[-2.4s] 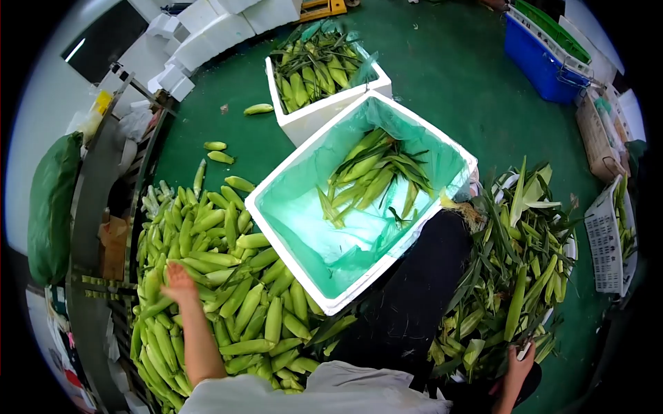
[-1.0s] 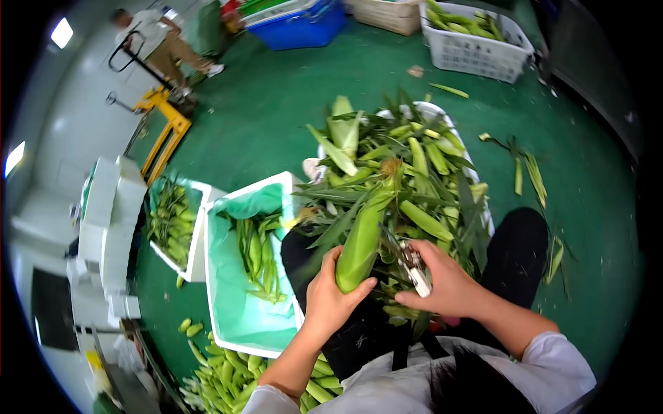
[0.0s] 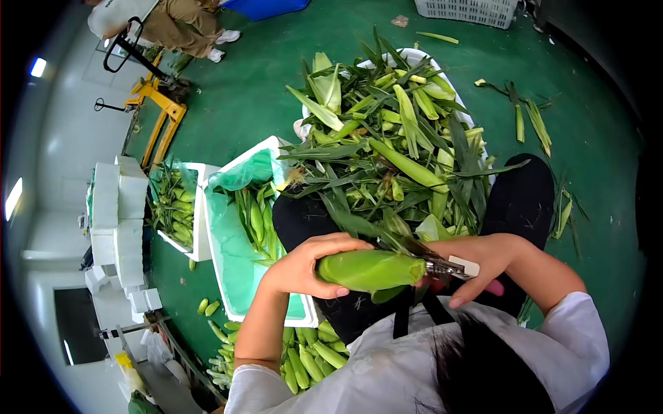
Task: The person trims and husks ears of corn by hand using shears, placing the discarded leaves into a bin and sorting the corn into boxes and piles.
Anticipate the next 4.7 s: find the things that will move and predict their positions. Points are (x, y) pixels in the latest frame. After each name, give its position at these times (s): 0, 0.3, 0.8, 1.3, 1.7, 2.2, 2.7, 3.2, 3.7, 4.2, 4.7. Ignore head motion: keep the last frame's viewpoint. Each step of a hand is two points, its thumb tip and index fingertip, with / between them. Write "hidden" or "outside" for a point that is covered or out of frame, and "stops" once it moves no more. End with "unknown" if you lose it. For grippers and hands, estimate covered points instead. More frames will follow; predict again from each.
pruning shears with pink handles: (454, 269) (455, 211) (410, 229) (447, 246) (472, 246) (407, 227) (521, 174) (521, 217) (547, 208) (536, 305) (493, 331)
white plastic basket of husks: (392, 150) (392, 150) (392, 150) (392, 150) (392, 150) (392, 150) (417, 195) (422, 213) (426, 201) (423, 178) (423, 178)
ear of corn: (370, 270) (337, 218) (315, 194) (298, 216) (353, 212) (355, 205) (433, 321) (444, 356) (397, 346) (426, 311) (400, 334)
left hand: (346, 298)/(366, 248) (325, 240)/(345, 211) (294, 195)/(294, 177) (260, 211)/(288, 192) (320, 214)/(345, 189) (325, 182)/(357, 170) (446, 320)/(439, 313) (467, 346)/(448, 335) (417, 361)/(399, 322) (440, 326)/(420, 291) (401, 332)/(404, 312)
right hand: (452, 310)/(410, 275) (441, 232)/(436, 219) (386, 255)/(395, 215) (419, 281)/(426, 236) (436, 277)/(422, 221) (390, 257)/(390, 213) (515, 193)/(521, 185) (513, 226)/(519, 219) (541, 215)/(554, 201) (492, 341)/(487, 318) (466, 368)/(460, 337)

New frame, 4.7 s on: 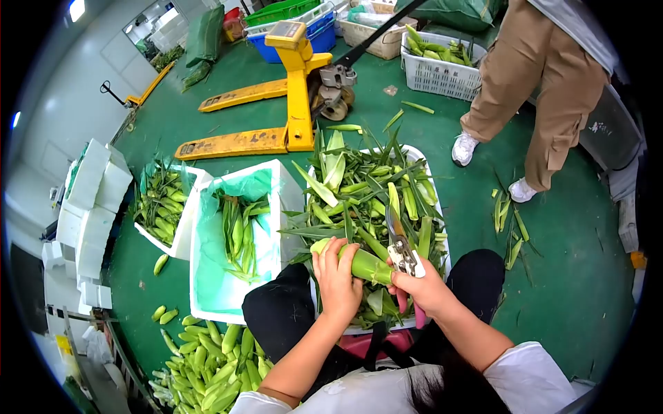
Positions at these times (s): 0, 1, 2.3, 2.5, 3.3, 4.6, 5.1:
pruning shears with pink handles: (404, 255) (430, 264) (371, 197) (418, 199) (459, 165) (406, 150) (437, 166)
ear of corn: (354, 261) (346, 277) (347, 211) (348, 201) (324, 193) (343, 223) (327, 214)
left hand: (354, 273)/(356, 248) (300, 250)/(328, 252) (343, 223)/(361, 216) (349, 196)/(356, 195) (319, 197)/(326, 175) (337, 198)/(342, 202) (325, 197)/(328, 202)
right hand: (393, 276)/(387, 262) (415, 294)/(400, 274) (362, 219)/(344, 213) (406, 217)/(395, 213) (464, 159)/(461, 172) (403, 150)/(407, 153) (428, 162)/(430, 168)

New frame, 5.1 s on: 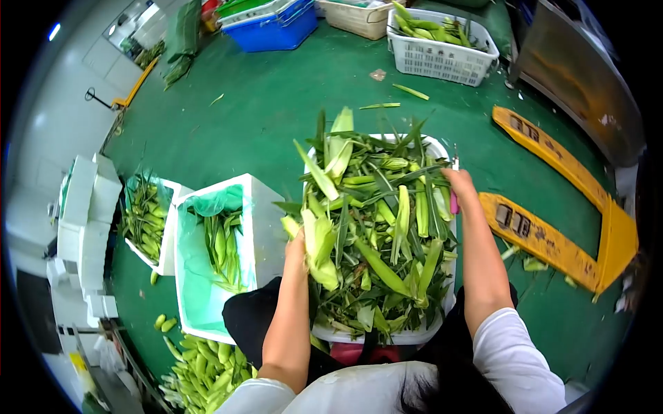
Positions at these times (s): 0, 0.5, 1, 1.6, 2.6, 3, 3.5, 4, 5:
pruning shears with pink handles: (455, 176) (417, 201) (325, 331) (258, 312) (335, 323) (366, 324) (340, 324) (403, 339) (392, 363)
ear of corn: (309, 246) (280, 267) (296, 323) (202, 374) hidden hidden hidden hidden hidden
ear of corn: hidden hidden hidden hidden (205, 235) (204, 261) (272, 312) (307, 313) (264, 323)
left hand: (304, 225)/(310, 227) (262, 241)/(268, 239) (274, 304)/(298, 299) (182, 374)/(199, 361) (212, 240)/(206, 246) (213, 269)/(198, 262) (278, 339)/(255, 300) (313, 322)/(324, 292) (244, 291)/(304, 275)
right hand: (443, 171)/(445, 177) (405, 209)/(406, 201) (302, 343)/(319, 312) (240, 305)/(248, 297) (334, 317)/(340, 312) (352, 340)/(358, 314) (324, 348)/(338, 295) (389, 362)/(384, 339) (416, 385)/(369, 361)

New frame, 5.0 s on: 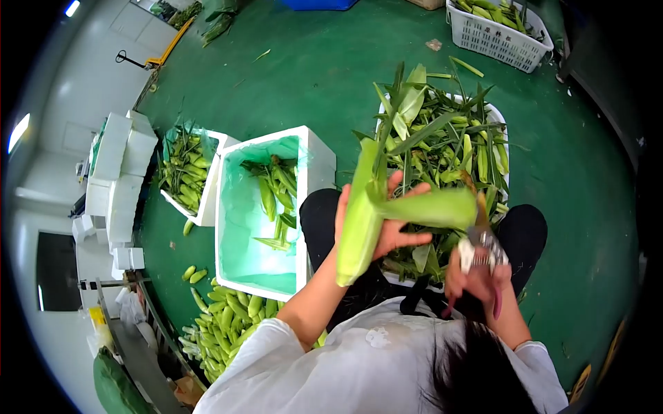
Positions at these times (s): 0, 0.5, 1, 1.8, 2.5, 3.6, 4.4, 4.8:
pruning shears with pink handles: (481, 250) (408, 262) (403, 258) (445, 250) (402, 226) (465, 264) (458, 274) (441, 226)
ear of corn: (360, 215) (344, 235) (237, 307) hidden hidden hidden hidden hidden
ear of corn: hidden hidden hidden (292, 182) (355, 202) (384, 164) (342, 209) (338, 233)
left hand: (350, 176)/(403, 168) (361, 247)/(357, 227) (216, 304)/(231, 287) (300, 180)/(290, 182) (357, 233)/(333, 200) (386, 156)/(380, 143) (327, 174)/(375, 179) (329, 238)/(354, 210)
right hand: (503, 271)/(458, 254) (396, 288)/(392, 254) (397, 274)/(392, 256) (422, 262)/(425, 255) (382, 246)/(393, 211) (457, 278)/(443, 263) (468, 304)/(429, 293) (434, 229)/(427, 228)

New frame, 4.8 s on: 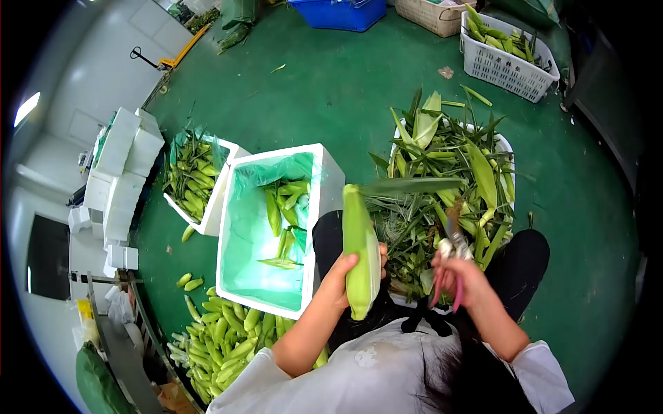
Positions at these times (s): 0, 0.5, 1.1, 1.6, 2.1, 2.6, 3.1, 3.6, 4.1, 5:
pruning shears with pink handles: (454, 249) (447, 244) (436, 198) (428, 292) (439, 281) (455, 265) (493, 294) (485, 280) (455, 253) (432, 253)
ear of corn: (360, 252) (335, 258) (211, 406) hidden hidden hidden hidden hidden hidden hidden
ear of corn: hidden hidden hidden (277, 203) (275, 236) (419, 238) (430, 260) (430, 281) (411, 228) (365, 247)
left hand: (353, 256)/(375, 230) (313, 250)/(344, 247) (209, 400)/(207, 391) (283, 203)/(278, 207) (266, 238)/(286, 225) (414, 263)/(408, 223) (435, 288)/(433, 250) (441, 273)/(442, 262) (403, 229)/(394, 201) (330, 228)/(370, 211)
right hand: (448, 252)/(440, 251) (457, 241)/(444, 226) (415, 212)/(424, 188) (435, 273)/(436, 275) (412, 273)/(415, 267) (436, 284)/(452, 239) (482, 317)/(470, 291) (471, 294)/(465, 287) (441, 265)/(435, 249) (416, 272)/(416, 246)

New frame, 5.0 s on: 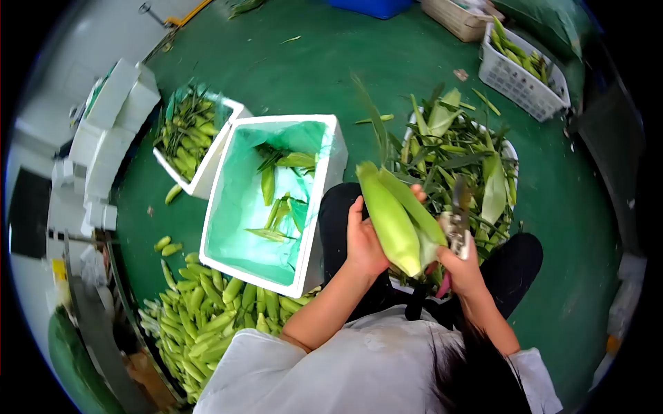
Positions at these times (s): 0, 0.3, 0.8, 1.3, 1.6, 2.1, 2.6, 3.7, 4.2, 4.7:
pruning shears with pink handles: (456, 234) (501, 208) hidden hidden hidden (438, 257) (517, 266) (502, 294) (482, 275) (512, 266)
ear of corn: (391, 219) (254, 253) hidden hidden hidden hidden hidden hidden hidden hidden
ear of corn: (268, 184) (268, 184) (268, 184) (278, 176) (281, 172) (264, 168) (481, 211) (446, 279) (450, 190) (405, 199)
left hand: (358, 195)/(399, 184) (233, 249)/(256, 233) (182, 267)/(185, 261) (287, 179)/(278, 189) (293, 173)/(294, 184) (286, 194)/(299, 189) (492, 236)/(484, 197) (456, 294)/(457, 279) (472, 186)/(448, 163) (400, 180)/(402, 177)
right hand: (440, 251)/(440, 226) (490, 213)/(502, 194) (411, 266)/(406, 268) (440, 269)/(436, 268) (446, 276)/(442, 273) (439, 271)/(430, 270) (504, 275)/(523, 243) (495, 310)/(493, 281) (479, 283)/(467, 261) (488, 279)/(492, 260)

